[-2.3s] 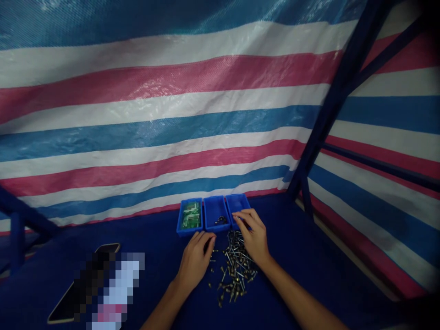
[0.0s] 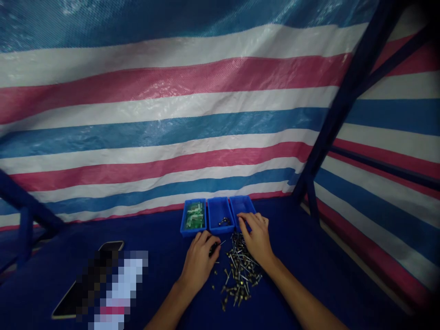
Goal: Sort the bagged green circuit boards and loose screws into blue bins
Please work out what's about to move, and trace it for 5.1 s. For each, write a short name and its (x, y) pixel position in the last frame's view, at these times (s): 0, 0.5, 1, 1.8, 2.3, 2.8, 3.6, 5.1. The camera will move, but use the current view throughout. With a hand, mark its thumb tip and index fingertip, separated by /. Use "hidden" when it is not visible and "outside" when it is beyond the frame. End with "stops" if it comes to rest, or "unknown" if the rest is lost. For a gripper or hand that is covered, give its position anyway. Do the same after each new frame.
small metal screw: (222, 243) (221, 242) (222, 239) (232, 228) (236, 225) (237, 220) (235, 226) (240, 219)
left hand: (218, 245)/(222, 244) (219, 245)/(222, 246) (217, 239)/(219, 238) (216, 242)/(215, 243) (216, 244)/(216, 244) (218, 244)/(219, 244) (212, 239)/(210, 242) (211, 242)/(212, 245)
right hand: (242, 219)/(237, 217) (224, 244)/(223, 242) (226, 240)/(224, 242) (234, 225)/(238, 230) (239, 223)/(238, 226) (241, 222)/(233, 218) (236, 223)/(243, 228) (243, 219)/(237, 218)

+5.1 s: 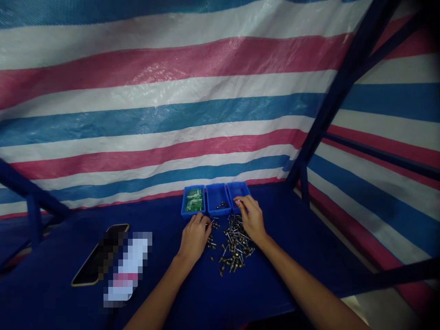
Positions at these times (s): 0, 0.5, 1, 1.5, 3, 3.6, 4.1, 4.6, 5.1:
small metal screw: (236, 201) (244, 193) (239, 194) (236, 198) (239, 202) (239, 202) hidden hidden hidden
small metal screw: hidden hidden hidden hidden (218, 219) (219, 217) (223, 211) (230, 207) (230, 206)
left hand: (209, 223)/(211, 225) (209, 224)/(211, 227) (210, 224)/(211, 227) (211, 221)/(212, 225) (216, 223)/(219, 218) (216, 224)/(220, 219) (209, 217)/(210, 219) (210, 220)/(209, 225) (209, 218)/(207, 228)
right hand: (239, 202)/(234, 201) (247, 197)/(241, 195) (242, 198)/(239, 199) (240, 200)/(238, 201) (221, 223)/(219, 224) (220, 222)/(219, 224) (227, 213)/(222, 213) (233, 206)/(233, 209) (233, 205)/(236, 210)

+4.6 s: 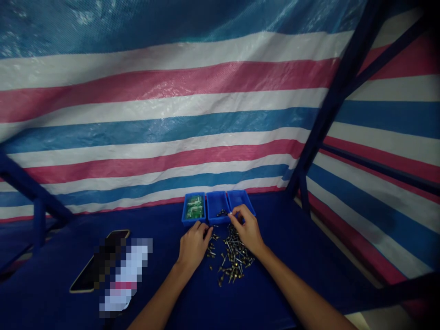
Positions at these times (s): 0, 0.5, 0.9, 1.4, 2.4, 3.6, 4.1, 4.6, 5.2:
small metal screw: (230, 214) (230, 214) (232, 212) (234, 211) (238, 206) (236, 208) (236, 206) (239, 206) (241, 204)
right hand: (233, 214)/(233, 217) (232, 213)/(236, 218) (234, 211)/(236, 216) (235, 210)/(237, 214) (240, 208)/(234, 204) (238, 208)/(237, 210) (238, 209)/(237, 208) (239, 208)/(240, 210) (243, 206)/(240, 205)

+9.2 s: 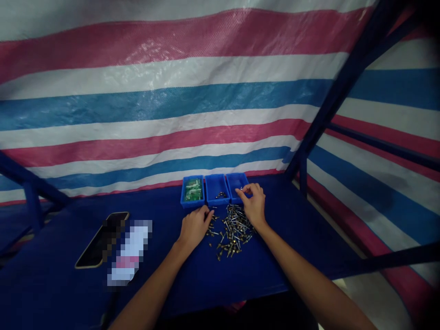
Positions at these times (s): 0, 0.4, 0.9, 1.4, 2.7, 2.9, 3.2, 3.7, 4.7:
left hand: (212, 212)/(208, 217) (212, 212)/(208, 216) (212, 212)/(208, 216) (212, 212)/(208, 216) (212, 212)/(208, 216) (212, 212)/(208, 217) (212, 212)/(208, 217) (212, 212)/(208, 217) (207, 211)/(210, 206)
right hand: (238, 188)/(242, 193) (237, 190)/(233, 190) (241, 188)/(236, 186) (239, 188)/(239, 192) (243, 188)/(243, 187) stops

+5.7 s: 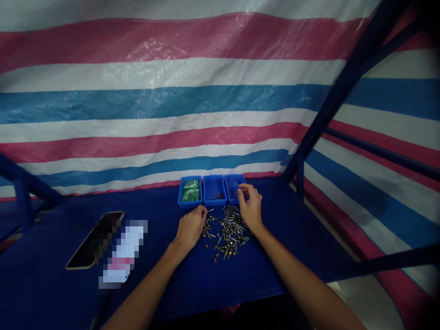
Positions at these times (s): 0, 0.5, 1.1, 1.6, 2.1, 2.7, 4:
small metal screw: (210, 211) (210, 206) (213, 210) (214, 210) (218, 210) (223, 204) (231, 195)
right hand: (240, 191)/(239, 187) (224, 202)/(224, 204) (217, 211)/(212, 211) (215, 212)/(212, 210) (220, 206)/(220, 211) (226, 198)/(229, 201) (232, 195)/(228, 195)

